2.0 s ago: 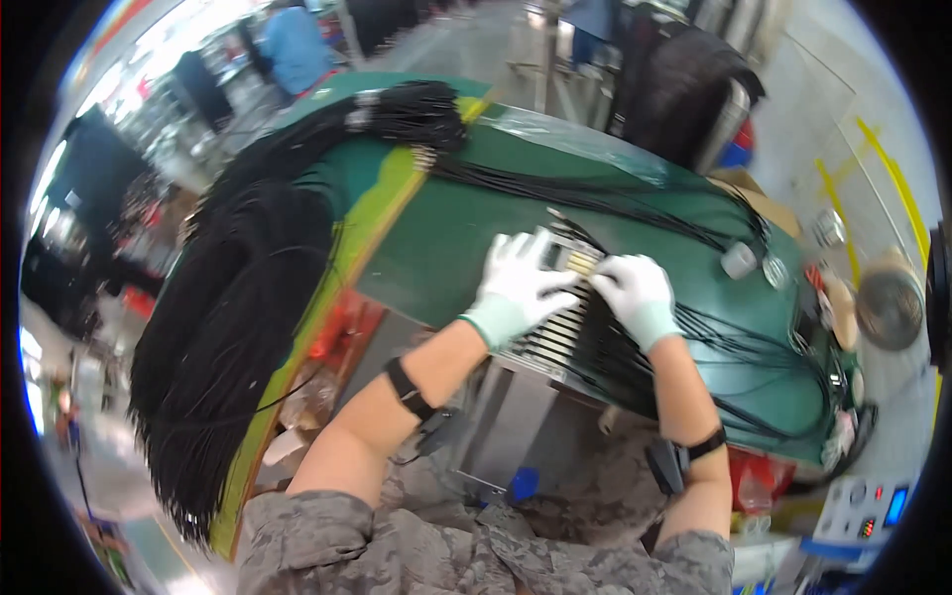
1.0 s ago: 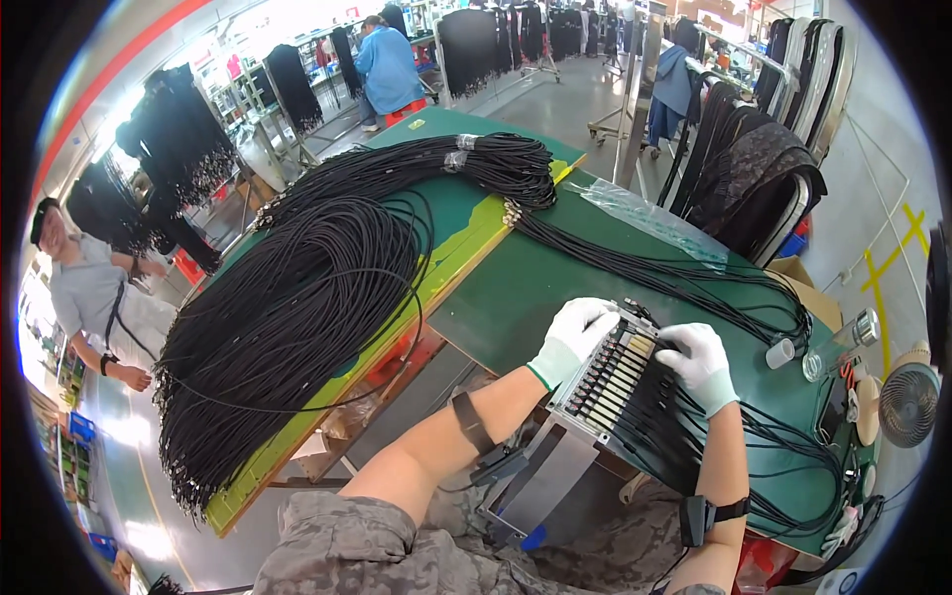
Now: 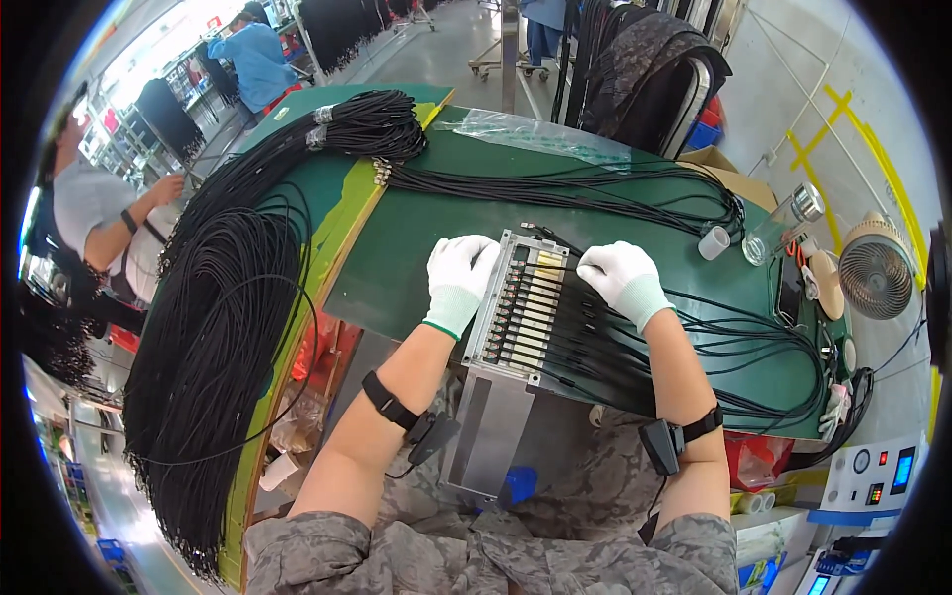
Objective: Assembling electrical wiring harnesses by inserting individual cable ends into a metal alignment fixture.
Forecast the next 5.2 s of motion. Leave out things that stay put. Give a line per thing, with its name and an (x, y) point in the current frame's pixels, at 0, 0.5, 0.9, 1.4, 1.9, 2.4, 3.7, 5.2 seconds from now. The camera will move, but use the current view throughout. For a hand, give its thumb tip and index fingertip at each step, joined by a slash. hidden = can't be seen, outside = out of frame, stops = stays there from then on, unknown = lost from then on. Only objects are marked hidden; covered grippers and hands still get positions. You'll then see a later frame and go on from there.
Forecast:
left hand: (495, 250)/(490, 247) (541, 286)/(543, 265) (538, 277)/(537, 262) (528, 267)/(520, 263) (515, 251)/(502, 251) (515, 260)/(505, 251) (544, 285)/(544, 257) (543, 282)/(542, 259)
right hand: (582, 268)/(587, 271) (579, 259)/(585, 256) (593, 253)/(597, 248) (537, 274)/(537, 264) (560, 261)/(562, 253) (561, 270)/(560, 262) (568, 267)/(566, 264) (576, 258)/(579, 252)

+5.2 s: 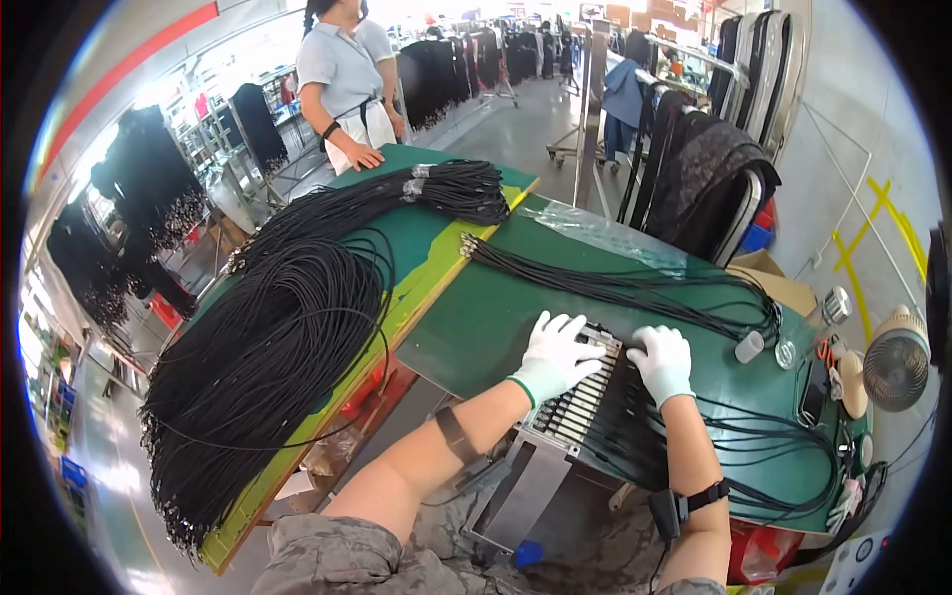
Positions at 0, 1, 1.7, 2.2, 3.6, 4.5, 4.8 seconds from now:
left hand: (594, 368)/(597, 347) (580, 341)/(572, 337) (563, 325)/(559, 324) (559, 326)/(560, 320) (504, 373)/(508, 363) stops
right hand: (627, 350)/(629, 346) (612, 359)/(615, 348) (624, 352)/(621, 348) (630, 350)/(625, 348) (511, 514)/(478, 501) (561, 380)/(569, 331) (550, 361)/(556, 312)

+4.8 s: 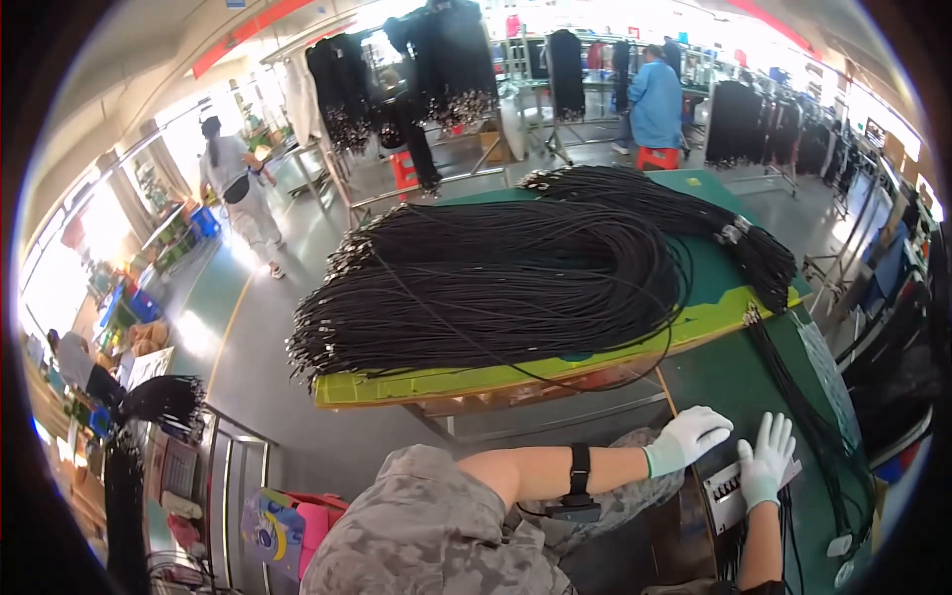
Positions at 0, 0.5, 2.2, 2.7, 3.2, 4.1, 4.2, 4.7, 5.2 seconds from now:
metal alignment fixture with hinged lid: (739, 488) (752, 480) (748, 479) (748, 479) (768, 472) hidden hidden hidden hidden
metal alignment fixture with hinged lid: hidden hidden hidden outside (734, 516) (741, 542) (760, 521) (765, 494) (762, 488)
bunch of black cables: (785, 553) (785, 553) (785, 553) (785, 553) (746, 567) hidden hidden hidden hidden
bunch of black cables: hidden hidden hidden outside (681, 566) (680, 573) (697, 568) (711, 554) (705, 547)
left hand: (723, 432)/(725, 426) (724, 436)/(723, 432) (669, 529)/(669, 534) outside (713, 514)/(718, 510) (714, 527)/(730, 519) (739, 509)/(751, 500) (758, 480)/(761, 476) (750, 454)/(751, 463)
right hand: (738, 450)/(768, 416) (778, 420)/(797, 399) unknown

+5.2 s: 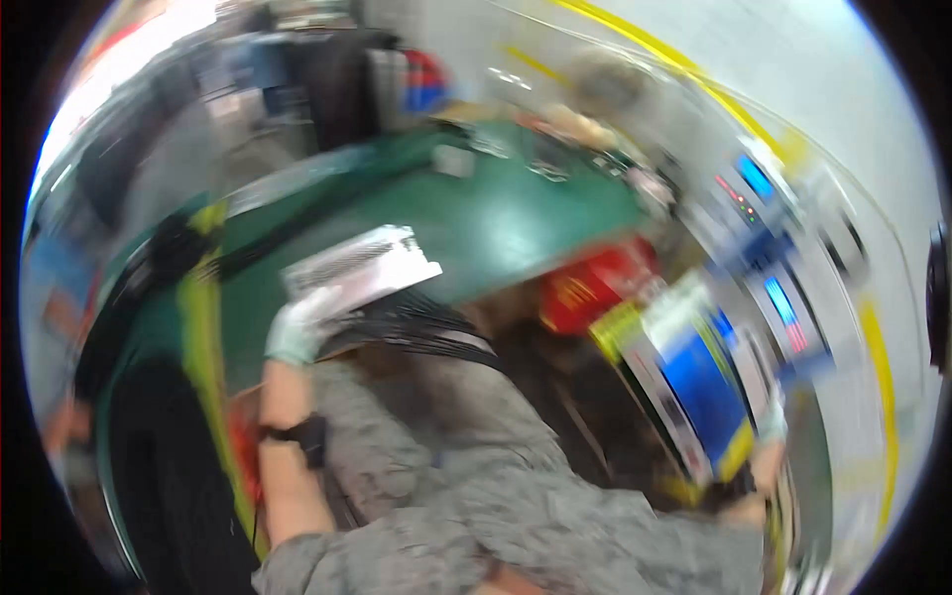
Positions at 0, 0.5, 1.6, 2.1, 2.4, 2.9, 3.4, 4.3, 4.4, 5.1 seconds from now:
metal alignment fixture with hinged lid: (748, 364) (734, 395) hidden hidden hidden (722, 365) (724, 386) (746, 363) stops
metal alignment fixture with hinged lid: (361, 272) (350, 280) (368, 264) (369, 265) (364, 264) (349, 282) (324, 275) (336, 275) (339, 274) (335, 282)
bunch of black cables: hidden (674, 437) hidden hidden hidden (683, 405) (671, 433) (701, 411) stops
bunch of black cables: (416, 327) (431, 346) (424, 314) (422, 312) (422, 313) (417, 344) (424, 349) (427, 340) (432, 340) (408, 344)
left hand: (322, 292)/(334, 286) (310, 292)/(319, 286) (346, 275)/(347, 270) (346, 274)/(348, 267) (340, 279)/(341, 270) (309, 297)/(318, 291) (283, 293)/(294, 287) (293, 286)/(306, 285) (297, 286)/(312, 285) (293, 299)/(299, 291)
right hand: (746, 329)/(731, 338) (759, 403)/(749, 417) (498, 173)/(514, 167) (485, 160)/(501, 154) (474, 158)/(491, 153) (738, 380)/(756, 395) (742, 420)/(750, 418) (712, 477)/(733, 449) (745, 435)/(764, 427) (477, 281)/(473, 276)

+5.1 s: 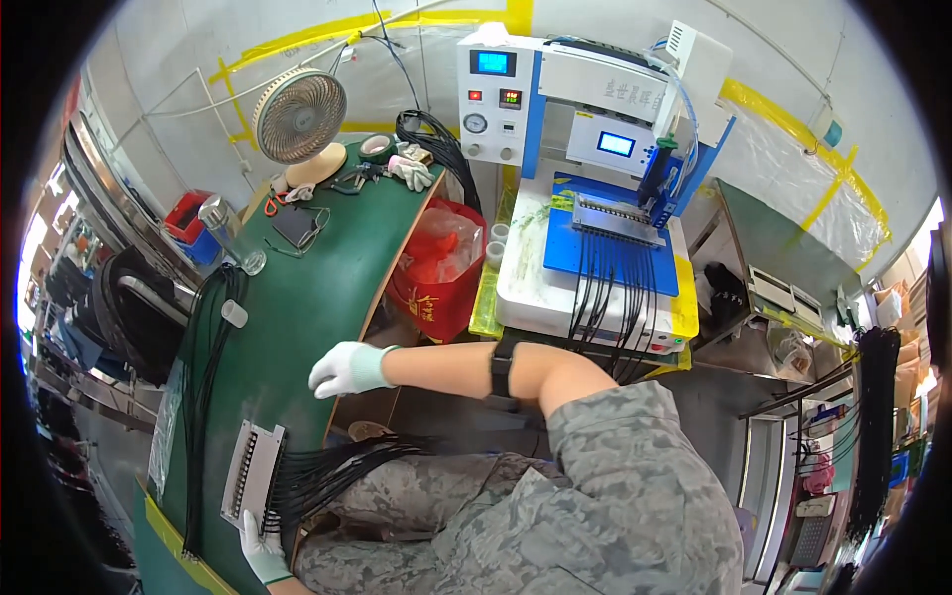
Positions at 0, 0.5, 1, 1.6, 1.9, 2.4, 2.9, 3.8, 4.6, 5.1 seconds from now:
metal alignment fixture with hinged lid: (253, 475) (269, 454) (283, 430) (254, 566) (269, 515) (278, 488) (278, 493) (235, 562) (270, 502) (268, 508)
bunch of black cables: (342, 466) (325, 469) (324, 442) (313, 480) (308, 501) (312, 476) (340, 508) (304, 536) (198, 443) (198, 443)
left hand: (243, 513)/(243, 500) (286, 492)/(245, 492) (307, 483)/(263, 494) (232, 587)/(224, 572) (280, 537)/(239, 544) (305, 508)/(251, 496) (304, 511)/(251, 499) (213, 580)/(241, 574) (270, 528)/(243, 529) (264, 521)/(243, 521)
right hand: (320, 395)/(318, 389) (284, 393)/(302, 396) (293, 369)/(303, 369) (247, 540)/(248, 536) (347, 427)/(360, 419) (329, 471)/(330, 471) (355, 472)/(369, 480) (403, 474)/(390, 467) (228, 436)/(206, 427) (250, 452)/(237, 441)

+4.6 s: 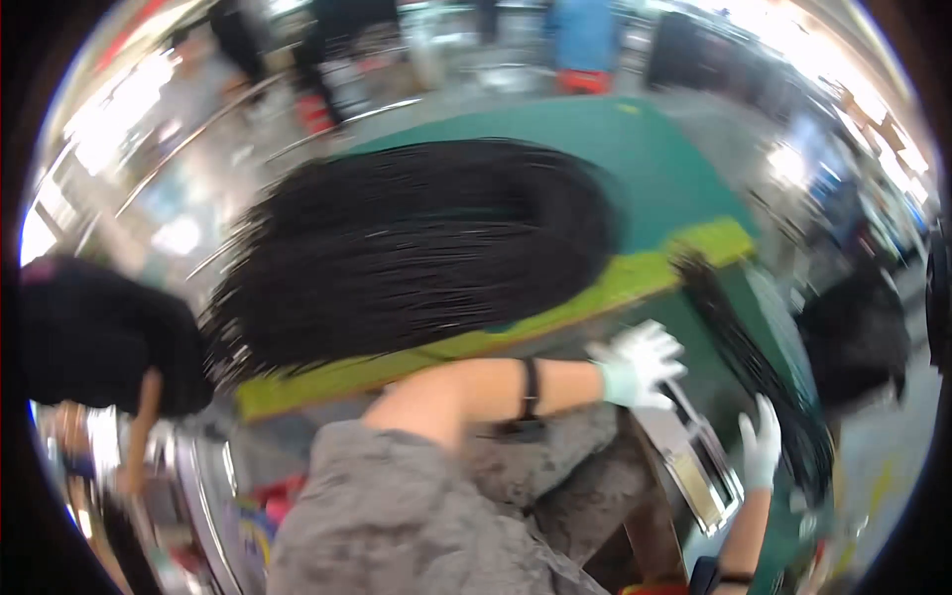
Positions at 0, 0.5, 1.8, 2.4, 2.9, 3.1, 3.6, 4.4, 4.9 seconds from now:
metal alignment fixture with hinged lid: (687, 454) (680, 430) (682, 431) (674, 432) (680, 442) stops
left hand: (663, 405)/(679, 367) (670, 398)/(680, 365) (676, 399)/(686, 360) (649, 396)/(664, 360) (646, 379)/(657, 363) (647, 378)/(658, 365) (643, 375)/(655, 363) (644, 373)/(657, 362) (629, 413)/(648, 396)
right hand: (743, 422)/(761, 398) (717, 429)/(730, 416) (717, 427)/(725, 417) (702, 433)/(718, 419) (694, 433)/(712, 419) (692, 435)/(711, 419) (687, 436)/(708, 419) (689, 440)/(709, 423) (698, 422)/(720, 402)

